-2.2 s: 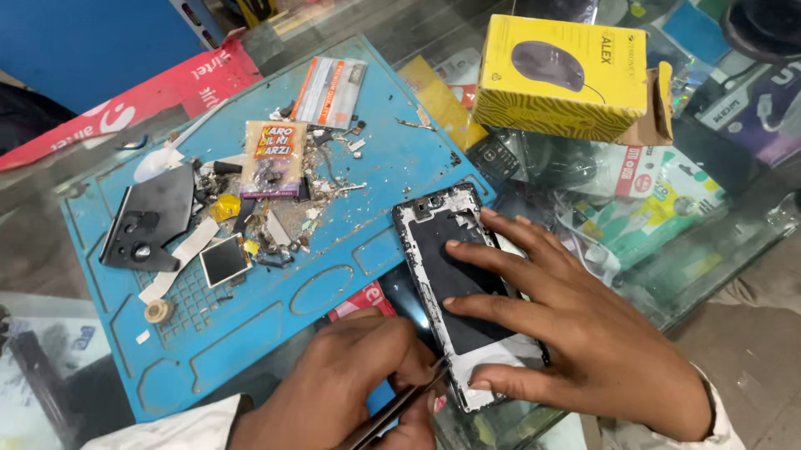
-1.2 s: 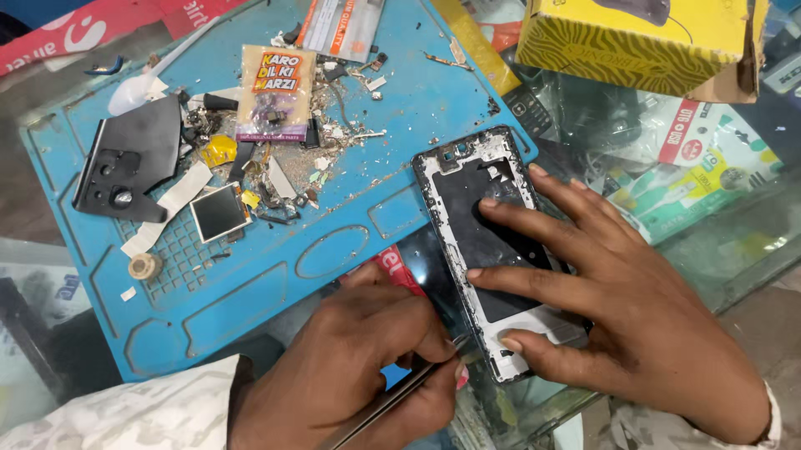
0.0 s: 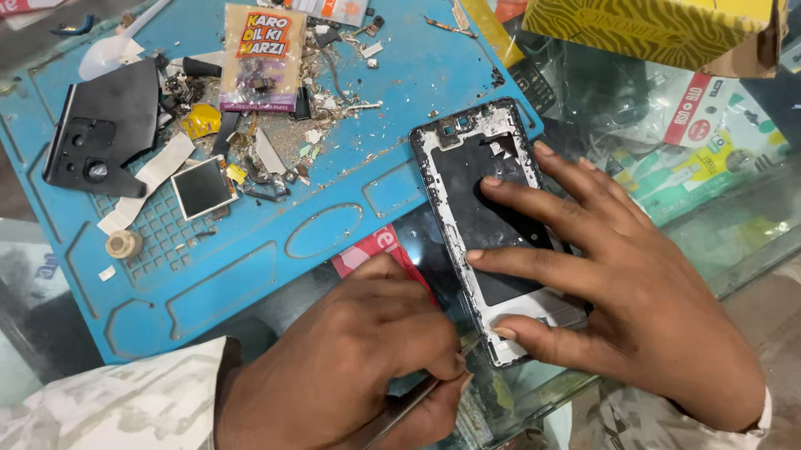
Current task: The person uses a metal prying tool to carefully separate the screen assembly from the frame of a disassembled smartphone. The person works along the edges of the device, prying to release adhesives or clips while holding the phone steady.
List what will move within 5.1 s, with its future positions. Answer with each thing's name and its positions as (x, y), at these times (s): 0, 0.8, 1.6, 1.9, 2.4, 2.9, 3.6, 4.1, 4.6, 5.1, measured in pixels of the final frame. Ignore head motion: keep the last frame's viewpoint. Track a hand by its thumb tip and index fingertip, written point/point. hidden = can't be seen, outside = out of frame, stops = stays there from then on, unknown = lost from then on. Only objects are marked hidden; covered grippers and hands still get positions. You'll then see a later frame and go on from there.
metal tweezers: (400, 409) (406, 403) (397, 391) (394, 393) (399, 388) (403, 387) (397, 378) (403, 383) (399, 382) (365, 375)
left hand: (449, 398)/(435, 388) (451, 409)/(430, 390) (459, 378)/(437, 363) (454, 386)/(430, 370) (455, 375)/(430, 354) (452, 377)/(430, 358) (450, 346)/(431, 327) (449, 365)/(446, 331) (439, 368)/(441, 344) (428, 367)/(406, 346)
right hand: (496, 341)/(475, 265) (497, 336)/(477, 269) (494, 335)/(475, 274) (497, 338)/(476, 275) (496, 335)/(474, 275) (495, 338)/(476, 273) (496, 337)/(473, 273) (498, 337)/(473, 271) (498, 338)/(473, 273) (507, 344)/(476, 297)

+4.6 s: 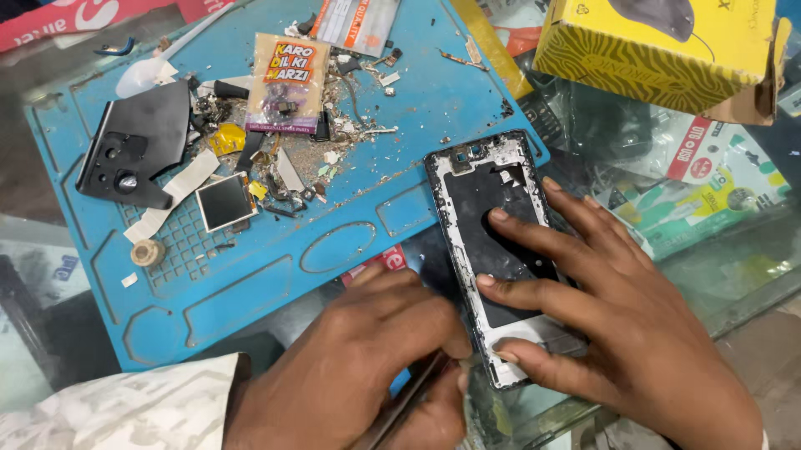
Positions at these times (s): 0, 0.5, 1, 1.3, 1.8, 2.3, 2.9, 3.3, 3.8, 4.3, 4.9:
metal tweezers: (411, 397) (379, 389) (382, 386) (382, 387) (385, 386) (388, 387) (391, 386) (386, 384) (381, 384) (383, 388) (396, 393)
left hand: (449, 386)/(452, 362) (439, 384)/(419, 363) (444, 383)/(421, 359) (440, 386)/(423, 362) (446, 383)/(428, 356) (444, 380)/(429, 360) (444, 383)/(426, 359) (447, 382)/(427, 359) (452, 373)/(426, 355) (451, 379)/(428, 361) (454, 388)/(429, 379)
right hand: (503, 358)/(482, 294) (512, 364)/(484, 317) (515, 364)/(490, 325) (519, 361)/(490, 321) (515, 362)/(497, 315) (518, 359)/(492, 314) (499, 332)/(487, 304) (501, 327)/(496, 298) (483, 376)/(491, 279) (480, 387)/(493, 274) (482, 387)/(492, 275)

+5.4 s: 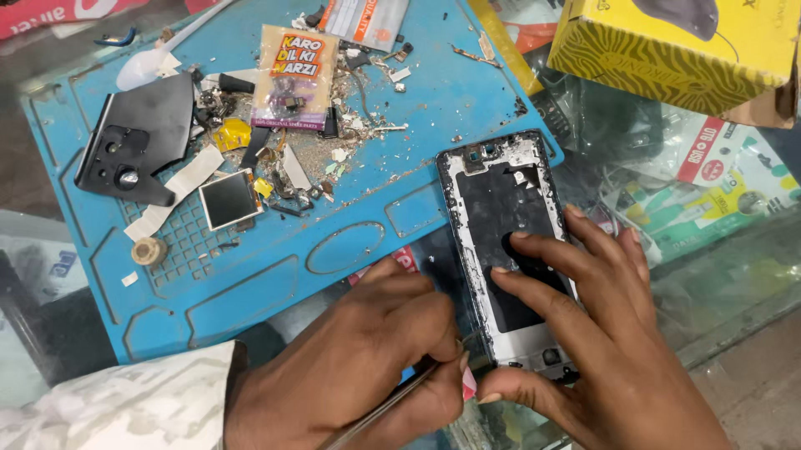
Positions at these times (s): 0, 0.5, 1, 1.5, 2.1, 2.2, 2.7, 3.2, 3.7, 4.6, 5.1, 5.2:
metal tweezers: (396, 397) (401, 406) (403, 402) (401, 399) (403, 411) (394, 402) (406, 413) (405, 409) (392, 404) (416, 379) (380, 382) (359, 373)
left hand: (457, 394)/(433, 381) (451, 402)/(431, 380) (462, 401)/(436, 379) (462, 391)/(434, 374) (461, 411)/(442, 391) (456, 404)/(431, 381) (462, 413)/(442, 391) (465, 411)/(441, 388) (469, 398)/(442, 377) (444, 381)/(421, 361) (458, 378)/(415, 369) (451, 365)/(409, 356)
right hand: (484, 390)/(498, 276) (483, 391)/(499, 276) (484, 390)/(498, 276) (484, 390)/(499, 274) (485, 389)/(499, 275) (484, 388)/(497, 274) (483, 389)/(499, 273) (483, 384)/(495, 270) (484, 381)/(494, 265) (493, 420)/(488, 341) (493, 421)/(497, 354) (496, 420)/(502, 370)

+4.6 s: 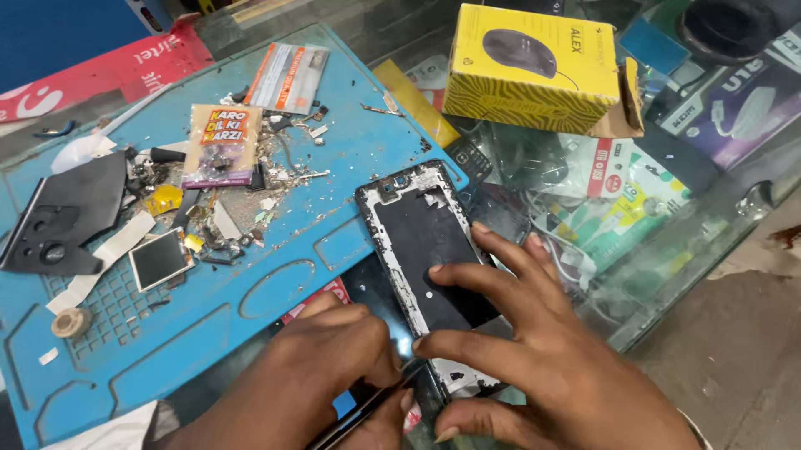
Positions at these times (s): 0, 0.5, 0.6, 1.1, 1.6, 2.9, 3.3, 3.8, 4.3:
metal tweezers: (367, 408) (322, 407) (305, 405) (317, 440) (329, 442) (333, 442) (335, 442) (340, 435) (333, 445)
left hand: (395, 406)/(368, 388) (399, 392)/(356, 388) (395, 383)/(353, 381) (395, 418)/(365, 398) (396, 419)/(366, 407) (391, 432)/(374, 422) (392, 416)/(372, 403) (390, 412)/(371, 391) (392, 422)/(381, 404)
right hand: (443, 433)/(425, 352) (443, 433)/(435, 364) (446, 433)/(443, 380) (463, 442)/(429, 308) (464, 413)/(425, 316) (462, 416)/(429, 321) (458, 411)/(428, 323) (460, 408)/(431, 327) (461, 417)/(435, 329)

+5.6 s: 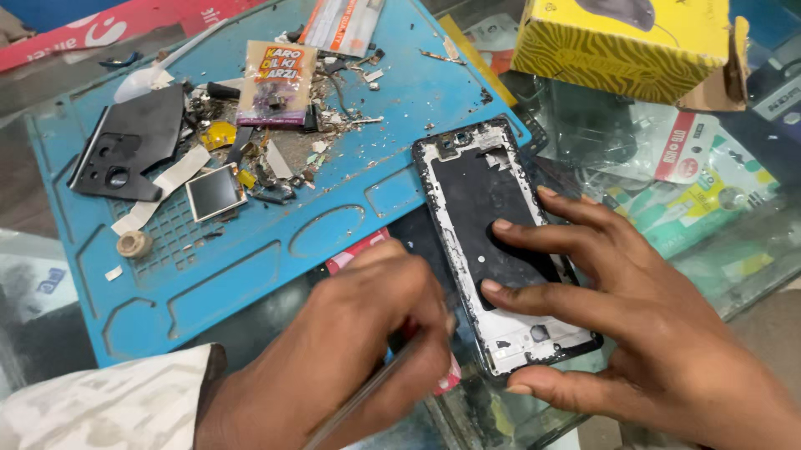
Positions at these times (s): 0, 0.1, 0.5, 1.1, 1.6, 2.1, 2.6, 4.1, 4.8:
metal tweezers: (373, 385) (388, 397) (357, 384) (364, 380) (351, 376) (371, 390) (364, 383) (377, 391) (372, 396)
left hand: (443, 347)/(429, 340) (450, 371)/(435, 358) (449, 363)/(428, 344) (447, 356)/(422, 338) (453, 357)/(429, 339) (443, 377)/(425, 360) (450, 368)/(446, 353) (447, 381)/(432, 362) (450, 383)/(436, 371)

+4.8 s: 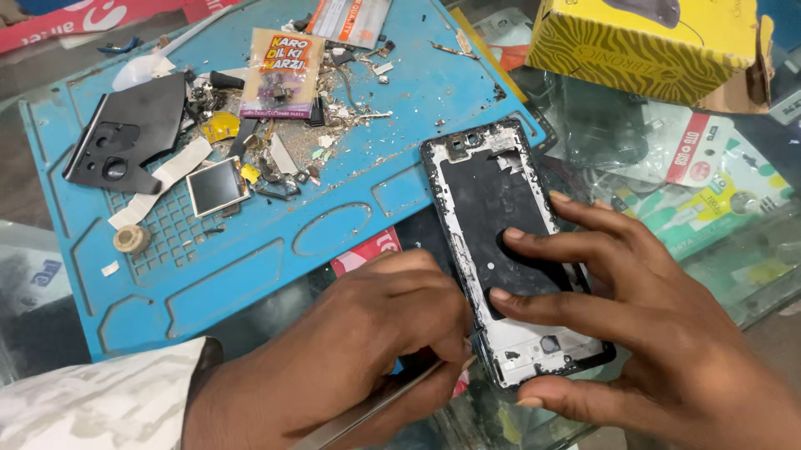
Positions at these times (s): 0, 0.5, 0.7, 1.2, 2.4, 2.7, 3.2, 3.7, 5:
metal tweezers: (382, 400) (370, 387) (379, 379) (379, 400) (353, 385) (356, 391) (352, 387) (363, 388) (360, 390)
left hand: (462, 388)/(448, 375) (459, 374)/(432, 354) (452, 358)/(424, 343) (460, 382)/(435, 374) (450, 371)/(424, 356) (452, 373)/(428, 360) (455, 370)/(428, 355) (455, 378)/(427, 362) (461, 382)/(431, 369)
right hand: (528, 405)/(504, 308) (530, 414)/(506, 312) (530, 414)/(504, 315) (534, 418)/(506, 316) (533, 417)/(505, 318) (535, 421)/(507, 318) (536, 417)/(505, 316) (536, 417)/(506, 318) (530, 407)/(504, 310)

